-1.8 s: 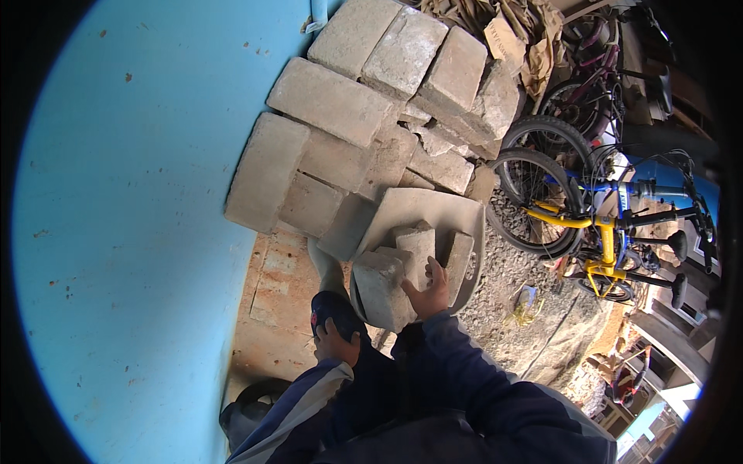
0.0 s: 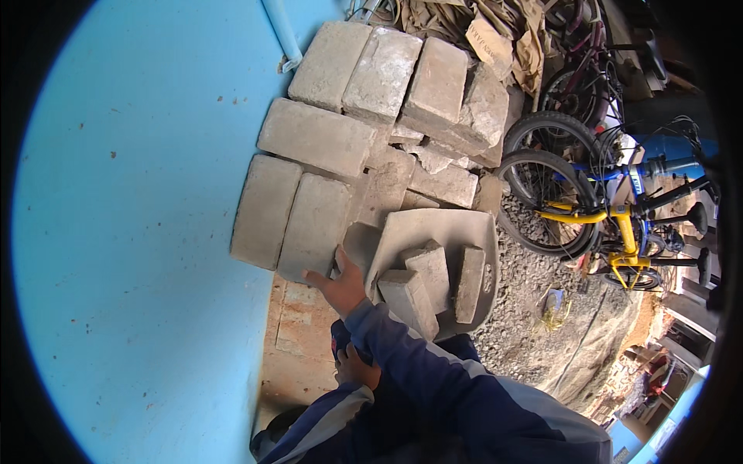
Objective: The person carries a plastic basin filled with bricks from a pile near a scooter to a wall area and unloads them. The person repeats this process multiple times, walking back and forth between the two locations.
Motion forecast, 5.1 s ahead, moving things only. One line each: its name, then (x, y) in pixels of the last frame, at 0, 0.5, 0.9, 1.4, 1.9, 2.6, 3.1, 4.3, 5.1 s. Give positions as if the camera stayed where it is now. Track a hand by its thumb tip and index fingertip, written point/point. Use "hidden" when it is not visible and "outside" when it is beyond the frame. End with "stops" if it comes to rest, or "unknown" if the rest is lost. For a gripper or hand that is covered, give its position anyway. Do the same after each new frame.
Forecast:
light gray concrete brick: (406, 302) (403, 298) (421, 289) (381, 43) (355, 36) (361, 33) stops
dark concrete brick: (469, 284) (469, 284) (469, 284) (469, 284) (469, 284) (470, 265) (469, 249) (295, 97) (295, 97)
light gray concrete brick: (430, 274) (430, 274) (430, 274) (430, 274) (430, 274) (430, 274) (430, 274) (429, 272) (358, 116)
right hand: (307, 271)/(335, 241) (406, 320)/(429, 296) (423, 303)/(439, 276) (384, 44)/(391, 20) (375, 72)/(365, 16) (454, 291)/(489, 271) (471, 264)/(482, 241) (416, 289)/(454, 258) (370, 188)/(399, 146)

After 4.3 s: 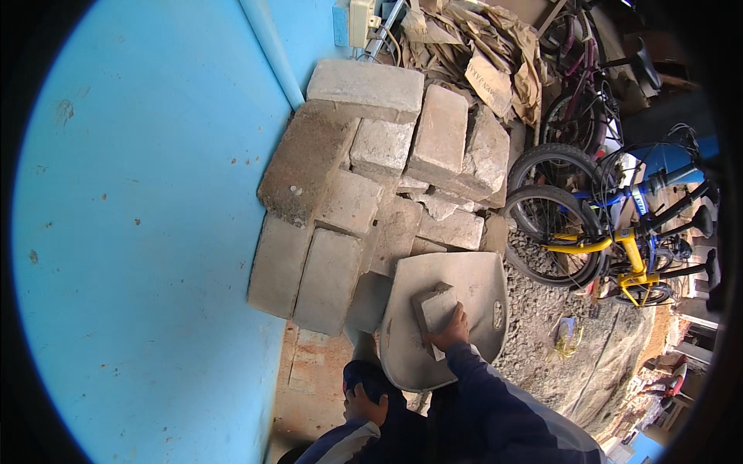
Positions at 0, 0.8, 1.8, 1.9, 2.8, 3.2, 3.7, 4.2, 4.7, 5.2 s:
gray plastic basin: (447, 311) (447, 311) (511, 362) (503, 355) (550, 412) (577, 423) (586, 414) (594, 444) (579, 457) outside
light gray concrete brick: (439, 318) (365, 176) (365, 176) (365, 176) hidden hidden hidden hidden hidden hidden
left hand: (385, 398)/(357, 384) (387, 397)/(357, 384) (442, 383)/(430, 356) (494, 387)/(489, 355) (540, 417)/(528, 411) (574, 433)/(564, 426) (591, 416)/(581, 409) (592, 444)/(598, 440) (575, 461)/(583, 453) outside/(578, 461)
right hand: (426, 334)/(463, 303) (379, 246)/(405, 203) (493, 395)/(487, 392) (490, 395)/(480, 397) (524, 458)/(508, 452) outside outside outside outside outside

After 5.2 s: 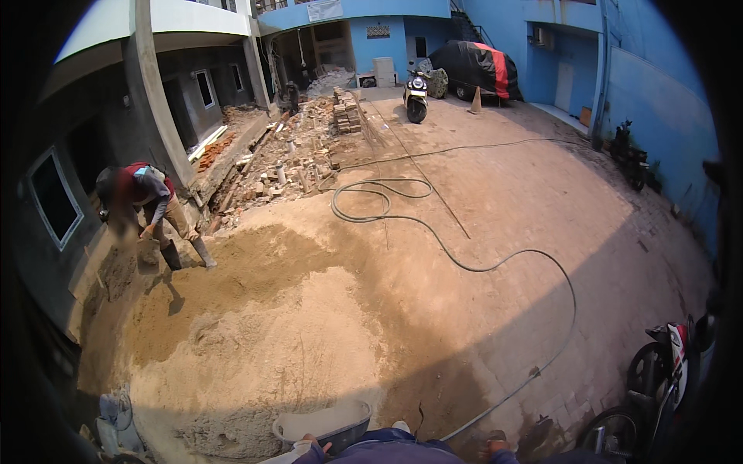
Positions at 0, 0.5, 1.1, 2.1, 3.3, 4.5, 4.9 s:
gray plastic basin: (323, 425) (364, 319) (392, 264) (377, 179) (350, 140) (333, 121) (337, 113)
left hand: (330, 444)/(311, 438) (374, 342)/(360, 343) (401, 267)/(391, 275) (385, 180)/(379, 186) (353, 141)/(349, 142) (331, 119)/(330, 121) (332, 111)/(332, 113)
right hand: (489, 421)/(487, 424) (514, 345)/(512, 350) (479, 204)/(480, 206) (444, 155)/(443, 154) (399, 135)/(400, 136) (375, 123)/(377, 124) (367, 112)/(367, 113)

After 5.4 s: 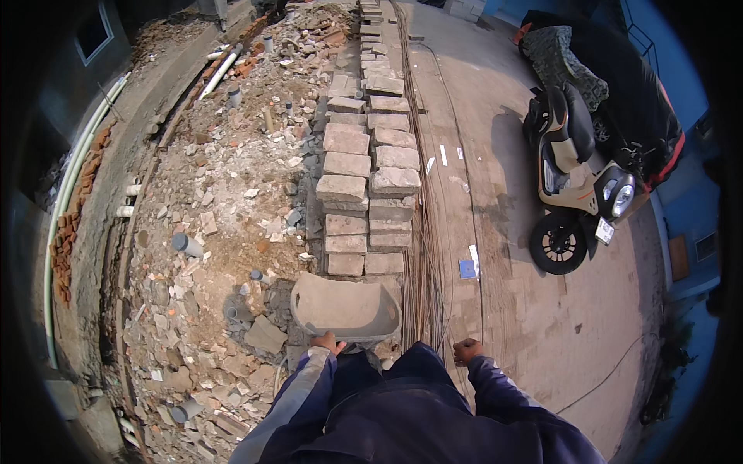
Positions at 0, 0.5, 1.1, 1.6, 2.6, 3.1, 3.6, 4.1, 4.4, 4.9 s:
gray plastic basin: (346, 309) (381, 327) (379, 337) (375, 321) stops
rough whitish concrete brick: (395, 181) (395, 181) (391, 183) (382, 193) (376, 309) stops
dusty concrete brick: (384, 263) (384, 263) (384, 263) (384, 263) (384, 263) (383, 265) (375, 276) (374, 284) (380, 299) (367, 324)
left hand: (331, 331)/(329, 333) (383, 350)/(372, 343) (371, 358)/(372, 365) (381, 331)/(380, 335) (361, 310)/(362, 311) (365, 311)/(366, 313) stops
right hand: (453, 343)/(455, 347) (427, 216)/(439, 210) (401, 180)/(418, 171) (396, 204)/(390, 172) (401, 270)/(417, 265) (392, 271)/(409, 254) (380, 288)/(386, 263) (383, 291)/(383, 277) (381, 305)/(389, 296) (394, 266)/(407, 265)

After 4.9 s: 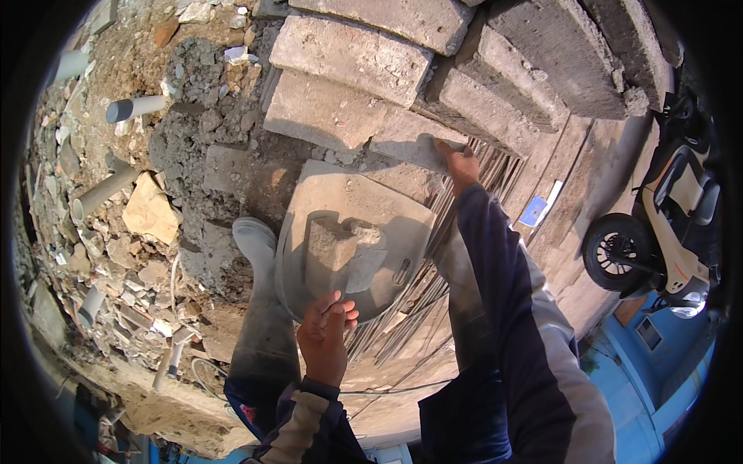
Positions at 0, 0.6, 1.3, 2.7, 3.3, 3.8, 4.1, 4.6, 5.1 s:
dusty concrete brick: (416, 139) (395, 138) (389, 269) (374, 260) (396, 257) stops
brownish concrete brick: (323, 113) (323, 113) (323, 113) (323, 113) (323, 113) (301, 106) (302, 114) (297, 270) (308, 270)
left hand: (337, 307)/(337, 295) (349, 302)/(348, 291) (341, 302)/(344, 292) (293, 307)/(300, 296) (303, 308)/(311, 296) (295, 304)/(304, 291) (274, 302)/(282, 289) (296, 299)/(288, 286) (283, 238)/(267, 243)
right hand: (438, 146)/(457, 150) (418, 174)/(422, 116) (374, 297)/(403, 272) (353, 291)/(393, 252) (363, 120)/(388, 121) (305, 158)/(337, 100) (307, 170)/(331, 117) (385, 309)/(390, 295) (410, 267)/(405, 267)

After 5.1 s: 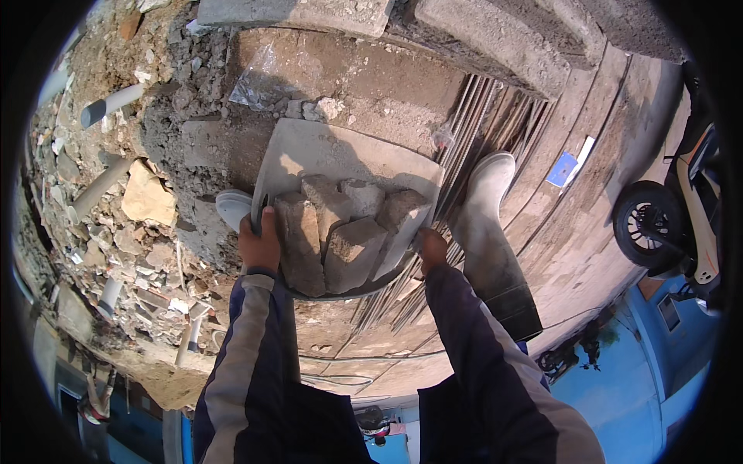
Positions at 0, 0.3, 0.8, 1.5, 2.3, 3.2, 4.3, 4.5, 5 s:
gray plastic basin: (345, 206) (344, 208) (347, 212) (347, 212) (347, 212) (343, 209) (457, 421) hidden outside
wide gray concrete brick: outside outside outside hidden (382, 286) outside stops
left hand: (269, 209)/(257, 215) (266, 201)/(257, 208) (285, 300)/(267, 280) (303, 394)/(285, 377) (310, 401)/(295, 388) (261, 198)/(261, 214) (228, 383)/(221, 339) outside outside
right hand: (422, 231)/(418, 230) (422, 225)/(421, 224) (690, 103)/(690, 98) unknown

